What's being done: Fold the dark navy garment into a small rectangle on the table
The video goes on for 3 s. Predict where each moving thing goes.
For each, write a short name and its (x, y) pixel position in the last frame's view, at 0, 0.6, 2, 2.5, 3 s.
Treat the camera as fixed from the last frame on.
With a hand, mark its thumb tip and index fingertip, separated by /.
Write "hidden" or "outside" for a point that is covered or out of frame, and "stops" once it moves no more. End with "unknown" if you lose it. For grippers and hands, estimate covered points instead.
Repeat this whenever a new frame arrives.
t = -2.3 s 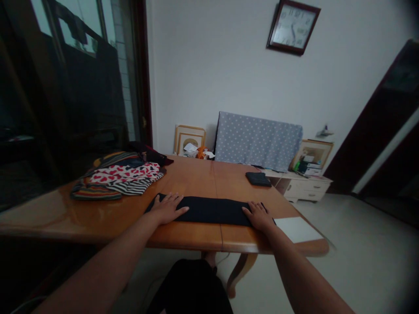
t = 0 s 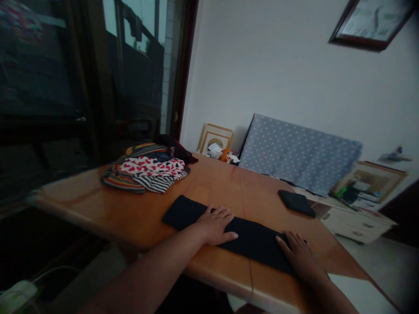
dark navy garment: (245, 237) (234, 234) (233, 230) stops
left hand: (239, 237)/(236, 217) (211, 214)/(206, 202) (210, 215)/(205, 202) unknown
right hand: (286, 253)/(277, 239) (282, 244)/(281, 235) (304, 250)/(312, 252) unknown

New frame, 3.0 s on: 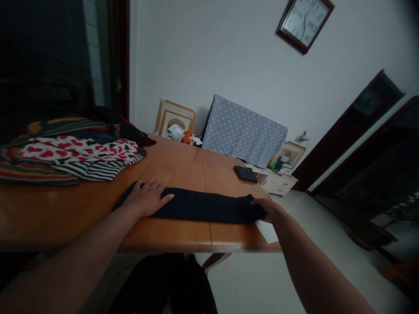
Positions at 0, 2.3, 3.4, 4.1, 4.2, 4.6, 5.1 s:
dark navy garment: (195, 206) (188, 201) (196, 210) (195, 210) (195, 210) (197, 210) (162, 198)
left hand: (173, 196)/(166, 186) (236, 217)/(229, 199) (200, 206)/(198, 195) stops
right hand: (252, 202)/(250, 201) (249, 196)/(245, 195) (225, 200)/(222, 194) (217, 202)/(215, 194) (215, 203)/(213, 197) (218, 204)/(216, 199) (213, 206)/(210, 199)

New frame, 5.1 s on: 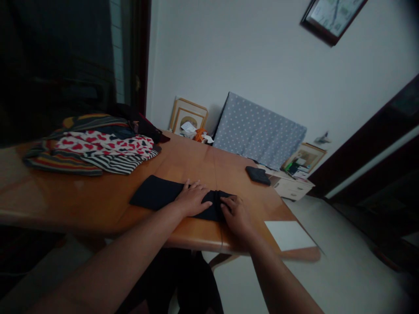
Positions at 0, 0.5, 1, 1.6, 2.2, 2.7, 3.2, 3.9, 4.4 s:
dark navy garment: (175, 194) (182, 195) (185, 196) (185, 196) (177, 195) (192, 203) (188, 203) (192, 203) (193, 203)
left hand: (211, 203)/(211, 192) (221, 202)/(222, 194) (221, 214)/(222, 203) (220, 213)/(220, 202) (213, 215)/(215, 198) (190, 206)/(196, 196) (190, 191)/(195, 186) (191, 205)/(198, 197) (186, 215)/(197, 200)
right hand: (224, 206)/(221, 199) (254, 212)/(253, 215) (241, 204)/(246, 211) (240, 200)/(241, 203) (217, 191)/(218, 192) (202, 192)/(206, 196) (219, 201)/(217, 203) (208, 222)/(212, 205) (208, 218)/(208, 208)

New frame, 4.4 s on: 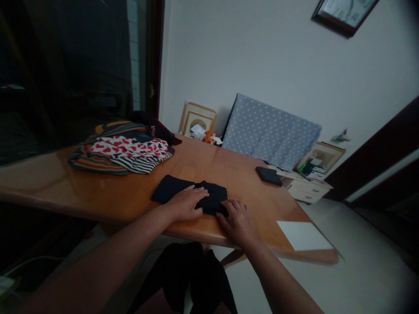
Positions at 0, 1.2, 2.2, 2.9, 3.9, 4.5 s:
dark navy garment: (206, 200) (195, 198) (197, 198) (198, 198) (187, 193) (194, 191)
left hand: (200, 210)/(210, 197) (198, 179)/(200, 183) (208, 183)/(206, 184) (213, 184)/(206, 187) (213, 196)/(215, 188) (197, 203)/(207, 201)
right hand: (221, 214)/(220, 205) (224, 213)/(223, 216) (225, 213)/(222, 214) (226, 213)/(221, 213) (234, 218)/(229, 214) (218, 220)/(213, 212)

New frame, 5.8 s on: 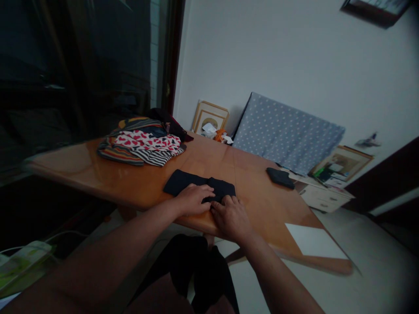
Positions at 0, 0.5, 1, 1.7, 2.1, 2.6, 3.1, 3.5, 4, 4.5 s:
left hand: (209, 204)/(216, 198) (206, 205)/(215, 197) (210, 202)/(213, 196) (205, 199)/(213, 198) (210, 202)/(216, 199) (210, 199)/(214, 196) (205, 203)/(213, 201) (205, 205)/(214, 200) (179, 172)/(173, 175) (185, 184)/(180, 179)
right hand: (215, 210)/(213, 206) (239, 216)/(237, 214) (232, 209)/(232, 204) (236, 208)/(233, 207) (232, 208)/(232, 204) (227, 204)/(228, 203) (236, 212)/(230, 205) (231, 200)/(226, 193) (216, 203)/(216, 190) (215, 203)/(216, 190)

